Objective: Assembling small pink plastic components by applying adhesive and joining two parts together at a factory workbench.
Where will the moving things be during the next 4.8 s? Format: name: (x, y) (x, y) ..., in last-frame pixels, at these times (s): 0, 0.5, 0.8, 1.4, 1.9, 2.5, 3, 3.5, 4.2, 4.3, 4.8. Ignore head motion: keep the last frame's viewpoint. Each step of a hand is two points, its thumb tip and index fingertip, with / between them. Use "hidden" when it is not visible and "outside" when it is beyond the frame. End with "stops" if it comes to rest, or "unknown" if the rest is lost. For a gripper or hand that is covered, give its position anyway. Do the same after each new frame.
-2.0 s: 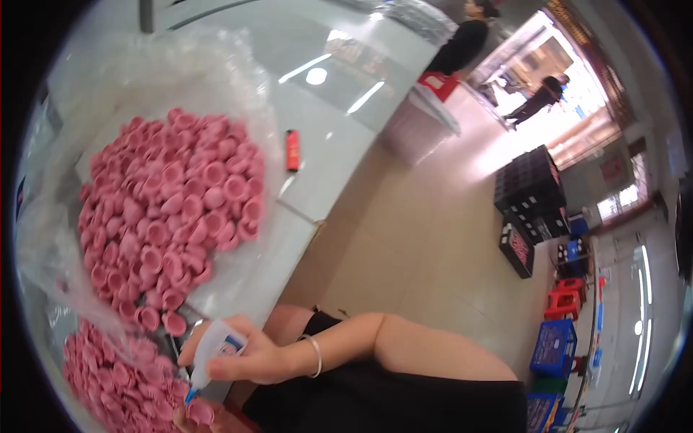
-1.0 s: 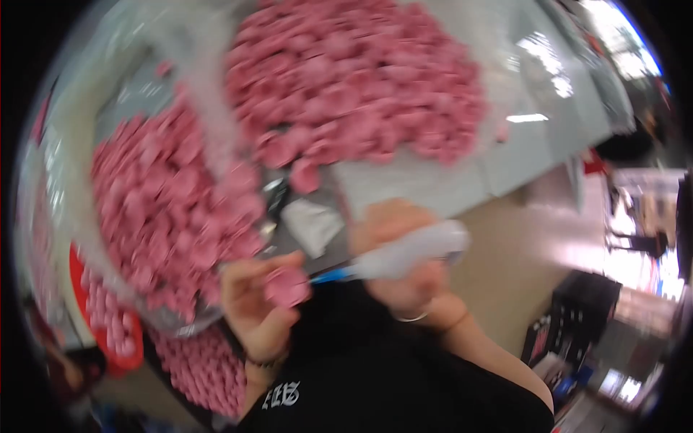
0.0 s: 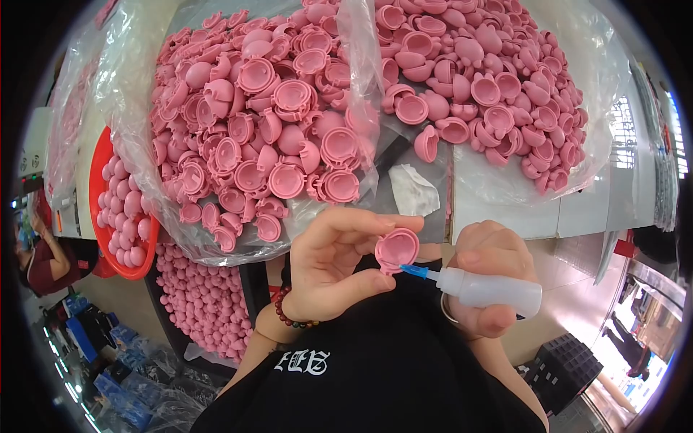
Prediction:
white glue bottle with blue nozzle: (489, 291) (493, 286) (505, 286) (503, 280) (497, 288) (599, 207) (596, 200) stops
pink rimmed half shell: (396, 250) (400, 250) (402, 251) (400, 255) (386, 246) (370, 247) (360, 248) (382, 250) (417, 247) (417, 247) (404, 222)
pink domed half shell: hidden hidden hidden hidden hidden hidden (556, 179) (471, 216) (434, 252) (433, 251) (418, 227)
left hand: (399, 293)/(378, 221) (400, 290)/(387, 231) (400, 292)/(388, 230) (398, 292)/(389, 238) (389, 281)/(373, 230) (347, 287)/(364, 196) (342, 292)/(349, 196) (364, 291)/(362, 203) (418, 274)/(418, 222) (415, 274)/(420, 223) (425, 256)/(412, 200)
right hand: (500, 342)/(463, 258) (504, 339)/(470, 249) (520, 340)/(486, 247) (519, 325)/(488, 236) (511, 330)/(477, 254) (598, 206)/(608, 205) (554, 192)/(566, 179) (473, 229)/(479, 213) (433, 265)/(447, 234) (430, 266)/(441, 234) (452, 247)/(456, 242)

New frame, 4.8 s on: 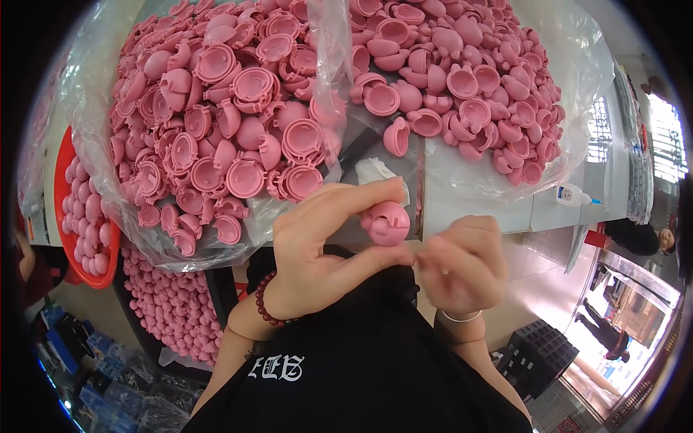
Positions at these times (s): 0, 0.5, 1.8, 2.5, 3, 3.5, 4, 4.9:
white glue bottle with blue nozzle: (572, 196) (572, 196) (379, 189) (379, 248) (425, 199) (421, 190) (451, 181) (441, 197)
pink rimmed half shell: (377, 220) (376, 216) (300, 254) (322, 259) (338, 263) hidden hidden hidden
pink domed half shell: (391, 225) (384, 220) (309, 254) (328, 263) (343, 270) hidden hidden hidden
left hand: (398, 255)/(385, 197) (401, 237)/(391, 195) (309, 300)/(302, 208) (335, 232)/(324, 210) (362, 313)/(344, 238) (86, 219)/(77, 208) (114, 178)/(82, 161) (180, 176)/(154, 148)
right hand: (427, 246)/(433, 242) (575, 219)/(589, 224) (377, 217)/(395, 188) (387, 291)/(390, 253) (419, 218)/(415, 199) (406, 204)/(400, 183) (451, 199)/(441, 173) (443, 211)/(435, 175)

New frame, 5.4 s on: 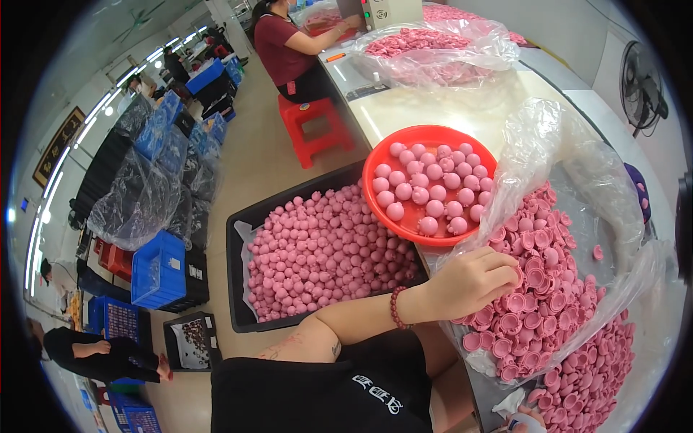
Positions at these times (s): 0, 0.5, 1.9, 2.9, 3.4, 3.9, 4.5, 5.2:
white glue bottle with blue nozzle: (526, 424) outside outside outside outside outside outside outside
pink rimmed half shell: (516, 277) hidden (502, 410) (511, 391) (502, 400) (501, 402) (498, 404) (506, 397)
left hand: (511, 289)/(513, 281) (494, 417)/(505, 411) (492, 413)/(517, 397) (499, 401)/(524, 377) (491, 407)/(512, 382) (483, 409)/(513, 391) (481, 414)/(507, 390) (499, 404)/(514, 377)
right hand: (528, 425)/(536, 413) outside/(515, 421) outside/(510, 424) outside/(543, 431) outside/(518, 428) outside/(526, 426) outside/(530, 429) outside

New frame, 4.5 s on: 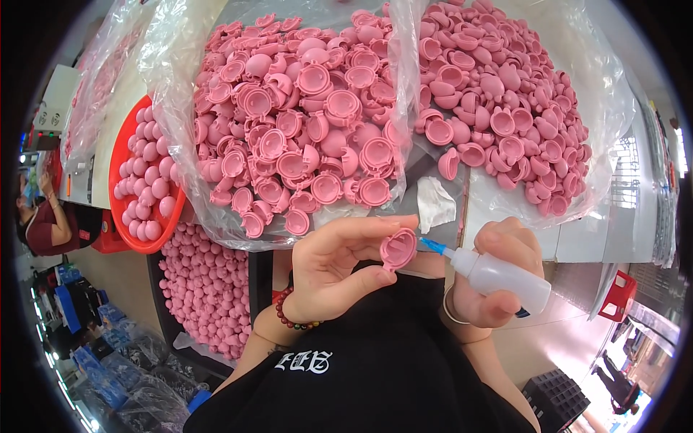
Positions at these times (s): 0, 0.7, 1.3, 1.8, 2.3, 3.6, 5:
white glue bottle with blue nozzle: (504, 279) (585, 249) (591, 232) stops
pink rimmed half shell: (397, 248) (393, 235) (363, 234) (366, 249) (363, 247) (441, 239) (430, 216)
pink domed half shell: hidden hidden hidden (539, 222) (488, 232) (453, 245) (440, 220)
left hand: (394, 281)/(387, 224) (385, 261)/(378, 199) (343, 267)/(353, 194) (353, 272)/(357, 205) (350, 268)/(351, 201) (435, 261)/(443, 215) (439, 245)/(439, 200)
right hand: (508, 323)/(484, 229) (596, 252)/(602, 238) (584, 220)/(611, 224) (538, 228)/(547, 203) (487, 238)/(502, 228) (446, 263)/(463, 221) (593, 238)/(603, 241)

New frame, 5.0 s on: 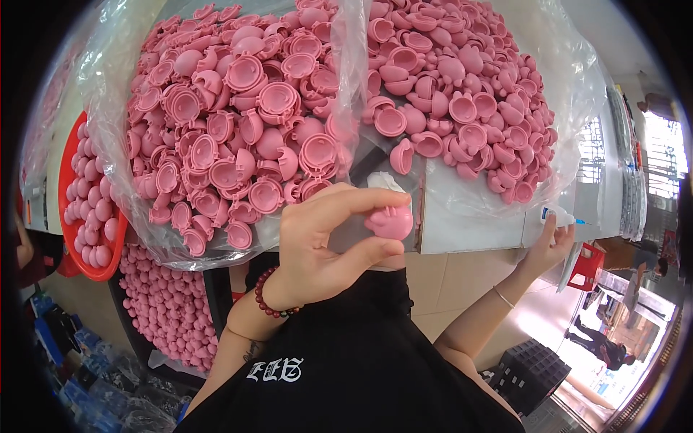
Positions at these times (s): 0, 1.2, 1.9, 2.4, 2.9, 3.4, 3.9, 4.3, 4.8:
white glue bottle with blue nozzle: (557, 218) (434, 224) (451, 230) (451, 229) (468, 237) (459, 232) (462, 232) (445, 303) (455, 253)
pink rimmed half shell: (382, 219) (334, 267) (376, 261) (385, 262) (189, 229) hidden hidden hidden hidden
pink domed half shell: (394, 222) (335, 260) (369, 250) (386, 251) (192, 220) hidden hidden hidden hidden
pink rimmed half shell: hidden hidden hidden hidden hidden (192, 243) (201, 244) (323, 281) (361, 266)
left hand: (395, 250)/(392, 201) (323, 317)/(341, 231) (350, 265)/(383, 217) (397, 288)/(388, 220) (197, 224)/(170, 202) (115, 212)/(97, 191) (210, 261)/(183, 231) (327, 297)/(312, 249) (362, 298)/(366, 228)
right hand: (559, 221)/(570, 223) (425, 242)/(423, 215) (447, 246)/(434, 215) (447, 246)/(437, 214) (466, 252)/(459, 219) (454, 244)/(444, 214) (459, 247)/(447, 214) (447, 339)/(414, 288) (459, 282)/(425, 224)

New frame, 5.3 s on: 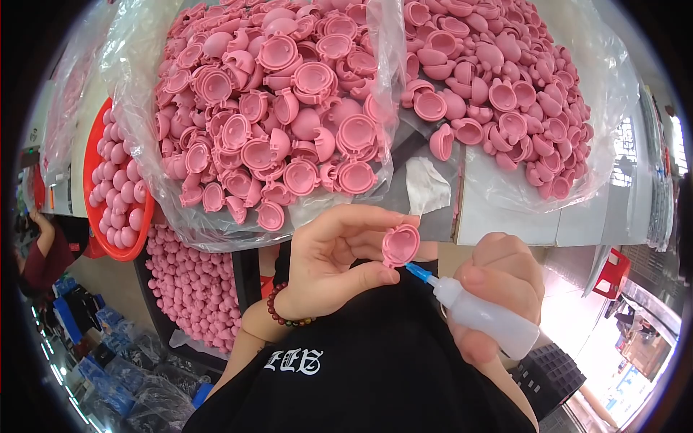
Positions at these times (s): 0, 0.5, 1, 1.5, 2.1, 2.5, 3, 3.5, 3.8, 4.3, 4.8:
white glue bottle with blue nozzle: (487, 316) (491, 305) (504, 296) (577, 248) (593, 220) (593, 220) (593, 220) (593, 220) (593, 220) (593, 220) (578, 230)
pink rimmed half shell: (401, 245) (401, 247) (398, 251) (391, 241) (389, 244) (396, 246) (416, 244) (418, 239) (409, 228) (383, 252) (371, 259)
pink domed half shell: hidden hidden hidden hidden (558, 186) (482, 216) (475, 223) (430, 243) (417, 235) (390, 264) (365, 255)
left hand: (398, 281)/(389, 214) (393, 279)/(394, 220) (395, 291)/(386, 226) (391, 275)/(382, 220) (394, 280)/(376, 224) (396, 281)/(383, 223) (417, 289)/(404, 218) (419, 270)/(423, 215) (428, 271)/(415, 201) (402, 277)/(397, 239) (348, 305)/(382, 234)
right hand: (453, 369)/(467, 276) (461, 355)/(470, 260) (486, 337)/(492, 248) (589, 260)/(593, 227) (552, 192)/(576, 181) (488, 230)/(491, 199) (471, 236)/(490, 206) (416, 266)/(443, 225) (431, 250)/(448, 248) (605, 237)/(612, 243) (584, 228)/(582, 209)

